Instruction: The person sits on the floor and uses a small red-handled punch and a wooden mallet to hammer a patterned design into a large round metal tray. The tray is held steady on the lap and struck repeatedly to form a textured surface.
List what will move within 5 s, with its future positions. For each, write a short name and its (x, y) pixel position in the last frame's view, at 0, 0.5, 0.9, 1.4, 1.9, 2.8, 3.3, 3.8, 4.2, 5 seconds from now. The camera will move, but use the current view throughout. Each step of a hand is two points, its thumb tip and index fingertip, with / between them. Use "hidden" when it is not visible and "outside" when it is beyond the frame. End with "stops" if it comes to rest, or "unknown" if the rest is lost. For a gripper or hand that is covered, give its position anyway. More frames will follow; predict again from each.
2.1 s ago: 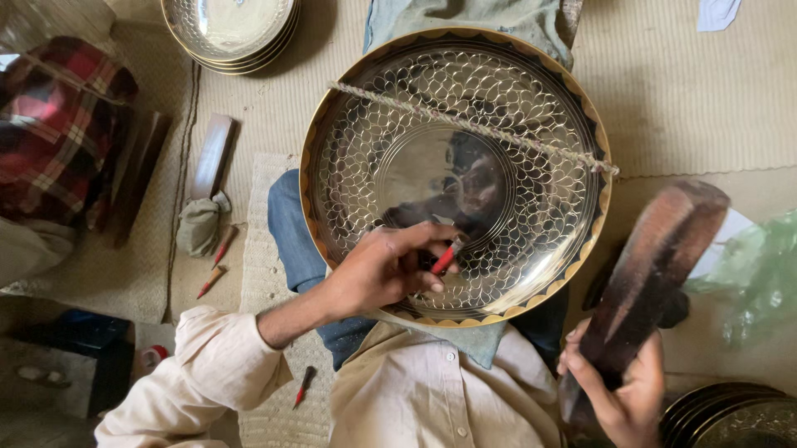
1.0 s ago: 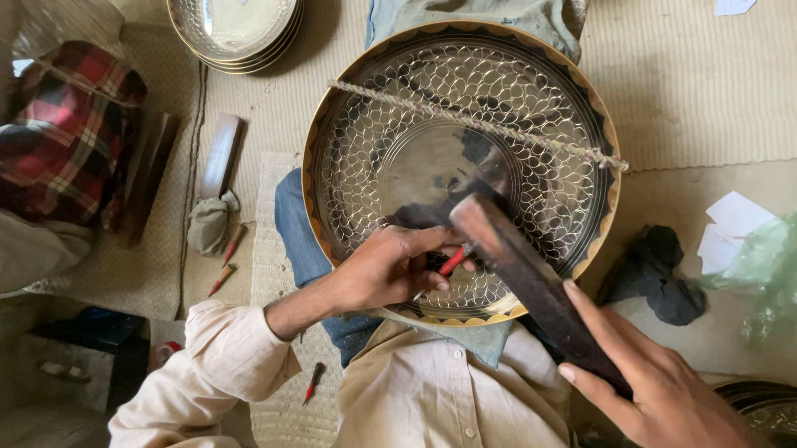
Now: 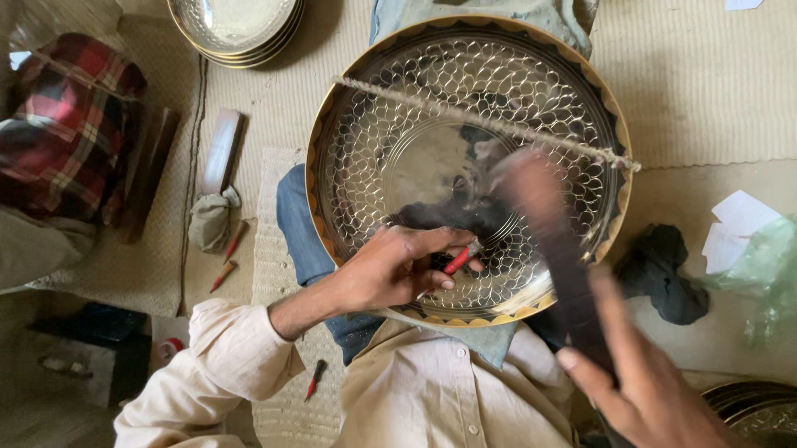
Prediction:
dark wooden mallet: (563, 274) (593, 293) (663, 311) (579, 314) (572, 315) (554, 302) (599, 304) (647, 295) (589, 303) (644, 300)
red-handled punch: (461, 259) (467, 262) (481, 281) (480, 285) (473, 280) (479, 281) stops
left hand: (444, 283)/(475, 237) (459, 288)/(483, 242) (459, 299)/(505, 266) (443, 299)/(495, 268) (465, 295)/(504, 269) (469, 308)/(495, 261) (465, 309)/(494, 265) (471, 305)/(504, 263) (465, 305)/(506, 268) (462, 303)/(506, 269)
right hand: (581, 391)/(570, 340) (585, 371)/(621, 292) (619, 385)/(671, 315) (575, 389)/(609, 318) (578, 390)/(619, 323) (578, 386)/(602, 317) (595, 372)/(618, 296) (612, 362)/(662, 287) (580, 374)/(597, 307) (601, 380)/(658, 303)

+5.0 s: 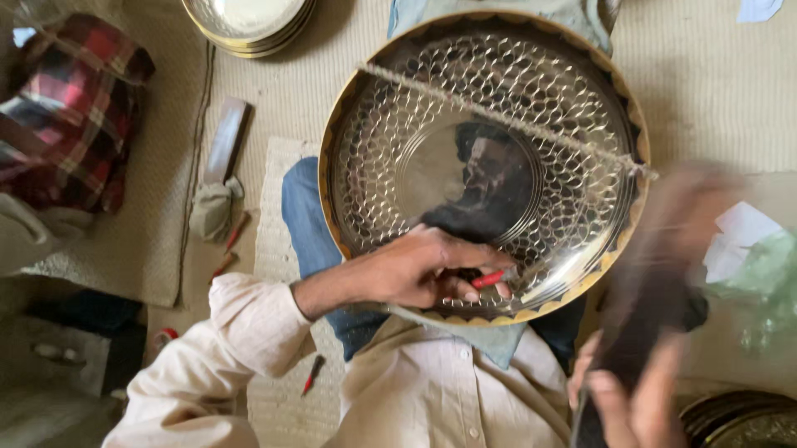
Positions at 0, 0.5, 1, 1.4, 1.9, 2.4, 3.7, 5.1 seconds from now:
dark wooden mallet: (648, 302) (547, 306) (589, 310) (564, 312) (718, 366) (707, 292) (647, 219) (573, 268)
red-handled punch: (491, 279) (487, 283) (486, 286) (488, 291) (472, 220) (476, 245) (479, 248) (480, 259)
left hand: (472, 296)/(519, 264) (466, 295)/(514, 269) (464, 297)/(512, 267) (444, 294)/(511, 279) (467, 250)/(483, 207) (471, 273)/(493, 226) (471, 269)/(495, 229) (480, 276)/(496, 249)
right hand: (603, 378)/(660, 306) (568, 386)/(591, 327) (587, 380)/(619, 318) (575, 386)/(612, 333) (598, 360)/(629, 335) (599, 333)/(633, 315) (627, 306)/(696, 210) (627, 333)/(624, 258)

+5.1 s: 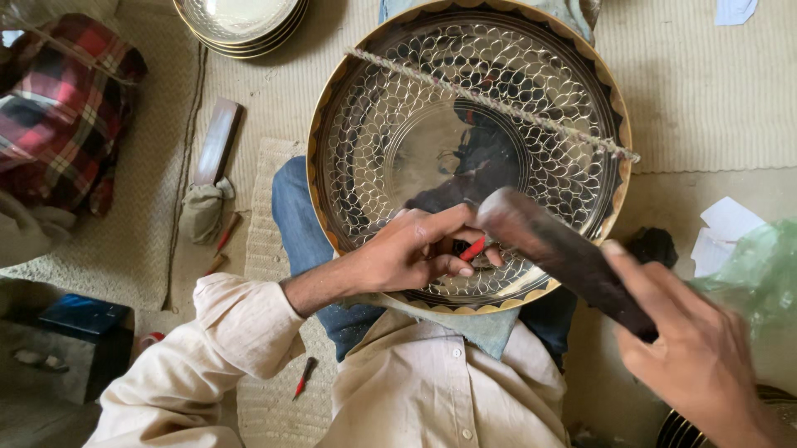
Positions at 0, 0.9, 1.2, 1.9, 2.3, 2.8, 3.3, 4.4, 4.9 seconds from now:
dark wooden mallet: (567, 259) (597, 261) (671, 281) (546, 259) (596, 226) (530, 250) (544, 250) (543, 257) (547, 258)
left hand: (474, 266)/(490, 238) (466, 271)/(496, 239) (466, 268)/(492, 227) (466, 268)/(499, 233) (466, 271)/(494, 235) (454, 262)/(506, 237) (452, 262)/(502, 238) (450, 263)/(499, 244) (462, 269)/(506, 244)
right hand: (622, 323)/(617, 247) (608, 322)/(644, 251) (577, 315)/(666, 275) (577, 342)/(626, 267) (565, 333)/(597, 257) (569, 333)/(626, 251) (575, 333)/(625, 262) (570, 343)/(616, 270) (571, 340)/(614, 270)

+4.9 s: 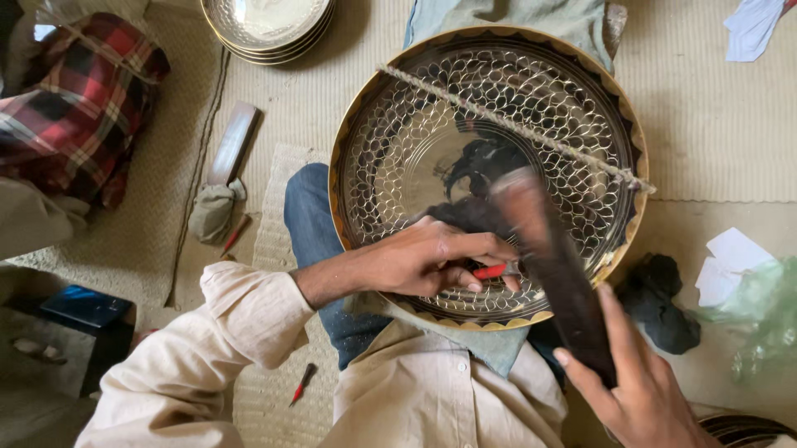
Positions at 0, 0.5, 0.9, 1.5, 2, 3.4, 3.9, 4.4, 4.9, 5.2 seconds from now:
dark wooden mallet: (558, 276) (581, 279) (574, 292) (665, 288) (740, 268) (594, 244) (575, 252) (577, 250) (585, 248) (577, 249)
red-handled punch: (492, 271) (493, 273) (493, 276) (483, 236) (479, 235) (479, 241) stops
left hand: (476, 281)/(523, 259) (471, 283)/(523, 258) (475, 287)/(526, 265) (476, 260)/(498, 218) (470, 250)/(492, 219) (467, 257)/(492, 223) (472, 255)/(495, 225) (466, 259)/(489, 228) (471, 257)/(496, 227) (467, 258)/(490, 226)
right hand: (578, 359)/(624, 293) (590, 358)/(636, 287) (568, 363)/(619, 299) (573, 325)/(634, 298) (634, 324)/(706, 297) (627, 311)/(642, 223) (632, 314)/(643, 232) (626, 317)/(628, 226) (622, 317)/(626, 242) (628, 313)/(638, 223)

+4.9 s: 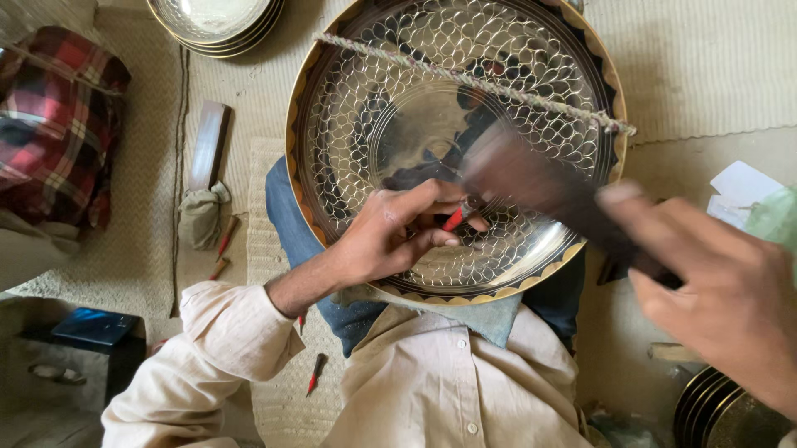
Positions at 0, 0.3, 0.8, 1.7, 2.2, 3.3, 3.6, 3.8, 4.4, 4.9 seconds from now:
dark wooden mallet: (573, 205) (564, 208) (665, 149) (570, 195) (552, 221) (660, 248) (707, 222) (684, 187) (565, 190) (571, 189)
right hand: (622, 274)/(615, 194) (627, 269)/(627, 171) (632, 259)/(648, 208) (626, 270)/(629, 214) (615, 277)/(617, 193) (561, 280)/(619, 251) (608, 284)/(656, 257) (619, 269)/(676, 221) (619, 260)/(607, 171) (614, 262)/(616, 162)

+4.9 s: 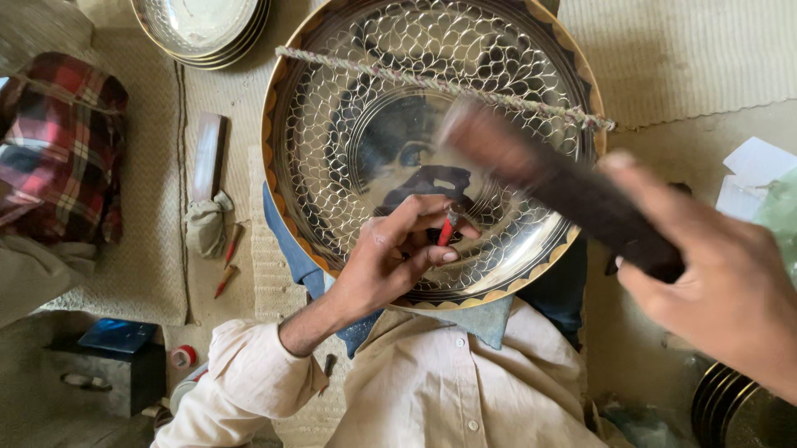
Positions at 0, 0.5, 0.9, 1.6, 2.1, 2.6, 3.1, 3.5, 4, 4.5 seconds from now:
dark wooden mallet: (563, 189) (534, 223) (582, 173) (594, 200) (752, 272) (620, 169) (564, 204) (584, 203) (623, 159) (695, 134)
red-handled punch: (447, 228) (446, 234) (447, 229) (442, 219) (462, 227) (461, 229) (461, 232) (463, 228) stops
left hand: (446, 251)/(458, 204) (446, 254)/(459, 212) (441, 251)/(453, 208) (441, 242)/(449, 198) (457, 251)/(476, 203) (458, 251)/(478, 204) (456, 252)/(473, 215) (455, 247)/(477, 207) stops
right hand: (613, 263)/(608, 159) (617, 270)/(583, 182) (613, 278)/(581, 185) (612, 274)/(650, 191) (639, 274)/(676, 251) (614, 267)/(646, 165) (615, 278)/(594, 198) (645, 253)/(666, 193) (616, 256)/(654, 170) (606, 247)/(655, 162)

